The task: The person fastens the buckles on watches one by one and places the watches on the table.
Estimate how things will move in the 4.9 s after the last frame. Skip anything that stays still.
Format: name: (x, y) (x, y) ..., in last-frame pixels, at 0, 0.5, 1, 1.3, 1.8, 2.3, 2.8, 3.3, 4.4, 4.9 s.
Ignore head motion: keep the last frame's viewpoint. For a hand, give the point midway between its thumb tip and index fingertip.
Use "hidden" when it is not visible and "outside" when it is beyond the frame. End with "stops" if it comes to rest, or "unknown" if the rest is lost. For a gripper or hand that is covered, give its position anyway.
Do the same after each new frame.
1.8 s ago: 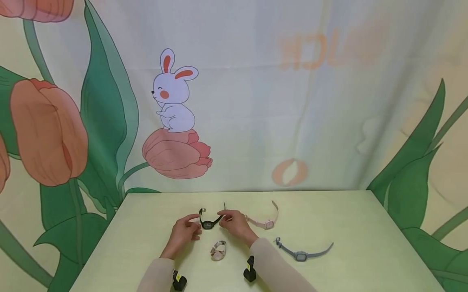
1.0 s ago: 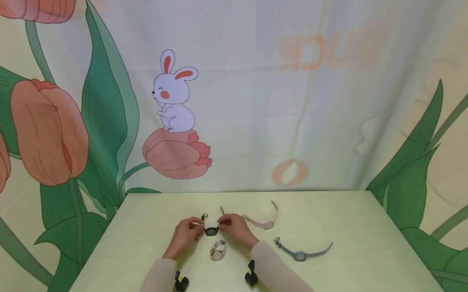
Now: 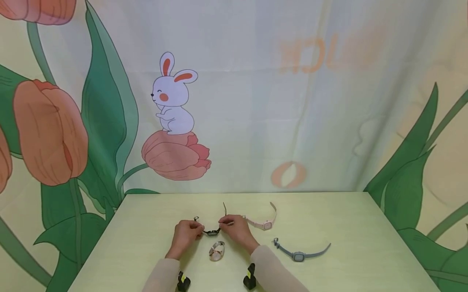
black wristwatch: (212, 232) (216, 226) (219, 225) (221, 223) (224, 221) (230, 222) (238, 223) (245, 224) (244, 229) (246, 231)
left hand: (202, 219) (203, 211) (204, 209) (205, 204) (208, 201) (212, 200) (220, 198) (226, 198) (229, 205) (235, 207)
right hand: (216, 215) (219, 207) (223, 205) (224, 203) (232, 201) (239, 201) (246, 195) (251, 194) (243, 210) (244, 210)

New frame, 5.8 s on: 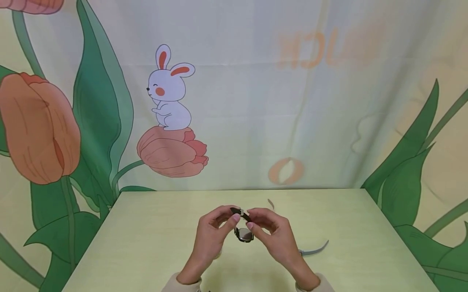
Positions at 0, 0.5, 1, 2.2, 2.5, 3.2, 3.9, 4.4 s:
left hand: (234, 205) (232, 204) (234, 205) (234, 208) (235, 209) (237, 210) (239, 213) (240, 214)

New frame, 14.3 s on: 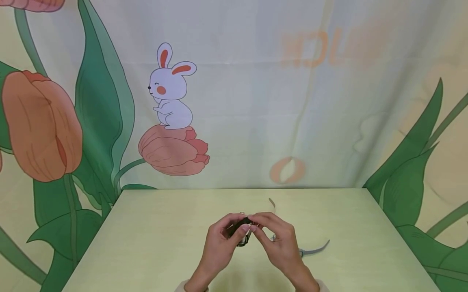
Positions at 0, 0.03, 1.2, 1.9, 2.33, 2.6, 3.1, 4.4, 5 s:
black wristwatch: (241, 227) (241, 227) (251, 228) (249, 228) (245, 228) (245, 230) (245, 231) (239, 234) (243, 232)
left hand: (243, 213) (243, 213) (243, 216) (237, 220) (232, 216) (234, 218) (236, 219) stops
right hand: (243, 214) (243, 214) (252, 210) (252, 210) (247, 215) (243, 219) (245, 219) (240, 222) (243, 217)

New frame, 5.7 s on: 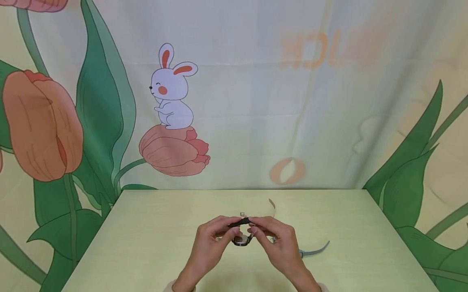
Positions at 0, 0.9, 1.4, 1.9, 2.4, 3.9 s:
black wristwatch: (241, 230) (234, 224) (226, 215) (223, 214) (219, 219) (217, 224)
left hand: (236, 216) (227, 209) (218, 204) (215, 204) (211, 208) (206, 209)
right hand: (244, 216) (235, 210) (228, 201) (224, 202) (220, 206) (223, 209)

